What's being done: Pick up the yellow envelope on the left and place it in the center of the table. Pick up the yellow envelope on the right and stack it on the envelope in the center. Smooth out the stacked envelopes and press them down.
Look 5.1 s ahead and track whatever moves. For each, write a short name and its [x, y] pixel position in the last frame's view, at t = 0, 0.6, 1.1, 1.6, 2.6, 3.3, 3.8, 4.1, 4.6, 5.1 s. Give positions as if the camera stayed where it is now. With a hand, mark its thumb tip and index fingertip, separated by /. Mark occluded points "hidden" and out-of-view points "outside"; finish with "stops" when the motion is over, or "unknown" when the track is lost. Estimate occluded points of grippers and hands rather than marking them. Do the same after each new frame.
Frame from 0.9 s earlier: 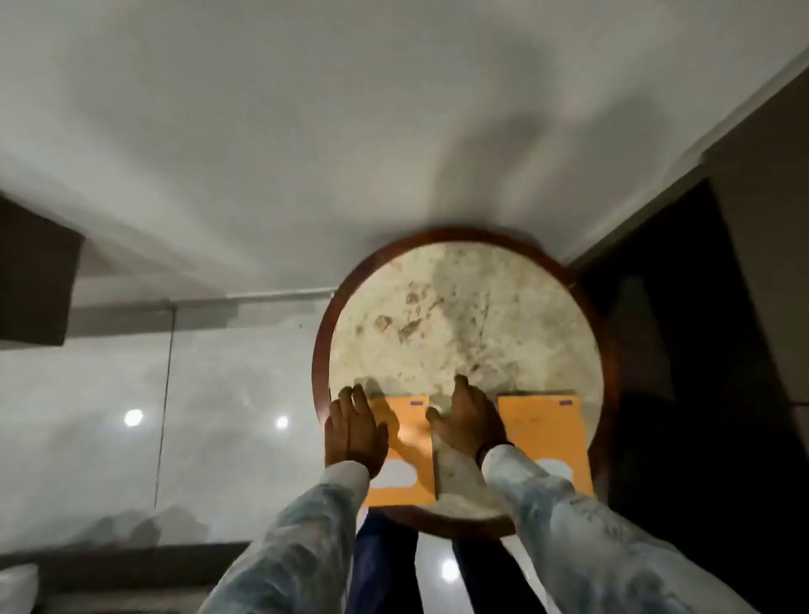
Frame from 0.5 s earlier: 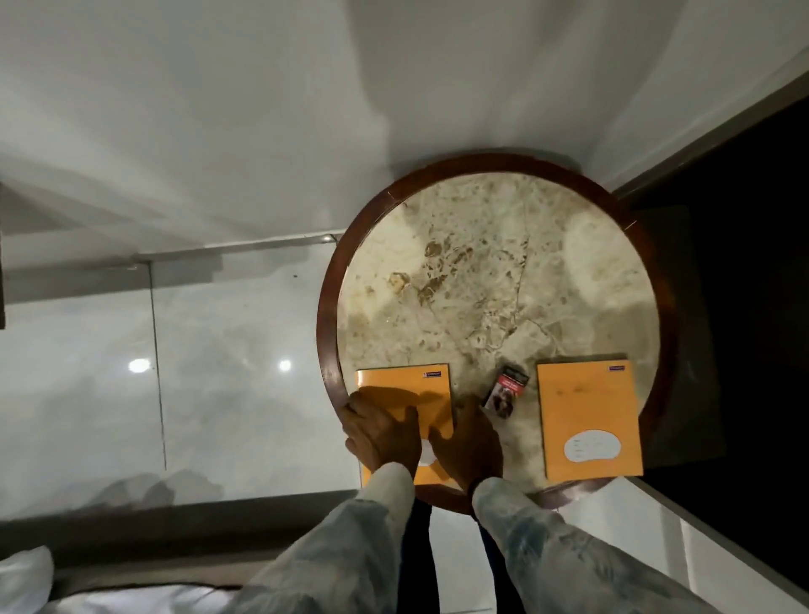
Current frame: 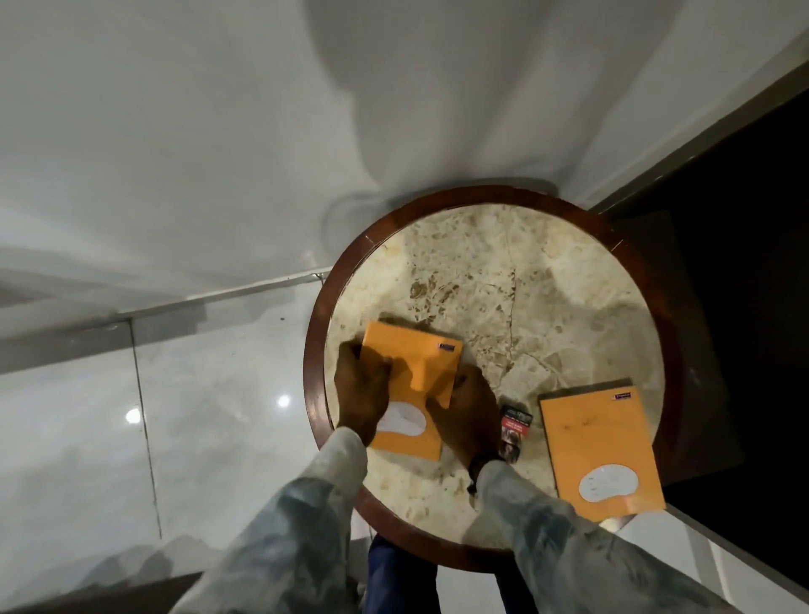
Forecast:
yellow envelope with white label: [407, 389] [448, 276] [448, 276] [448, 276] [469, 221] hidden hidden hidden hidden hidden
yellow envelope with white label: [602, 453] [602, 453] [599, 449] [590, 352] [467, 251] [445, 283] stops
small red and black cigarette pack: [512, 433] [512, 433] [512, 433] [512, 433] [512, 433] [512, 433] [508, 425] [532, 318] [546, 272] [536, 254]
left hand: [390, 360]/[370, 347] [434, 277]/[410, 268] [593, 473]/[561, 458] [556, 353]/[540, 341] [436, 267]/[420, 255] [431, 295]/[392, 276] [474, 303]/[442, 257] stops
right hand: [427, 394]/[451, 379] [499, 294]/[521, 276] [634, 479]/[665, 462] [617, 379]/[638, 370] [494, 253]/[511, 228] [491, 278]/[501, 267] [495, 429]/[531, 399] [547, 344]/[536, 288] [528, 285]/[555, 261] [527, 268]/[550, 213]

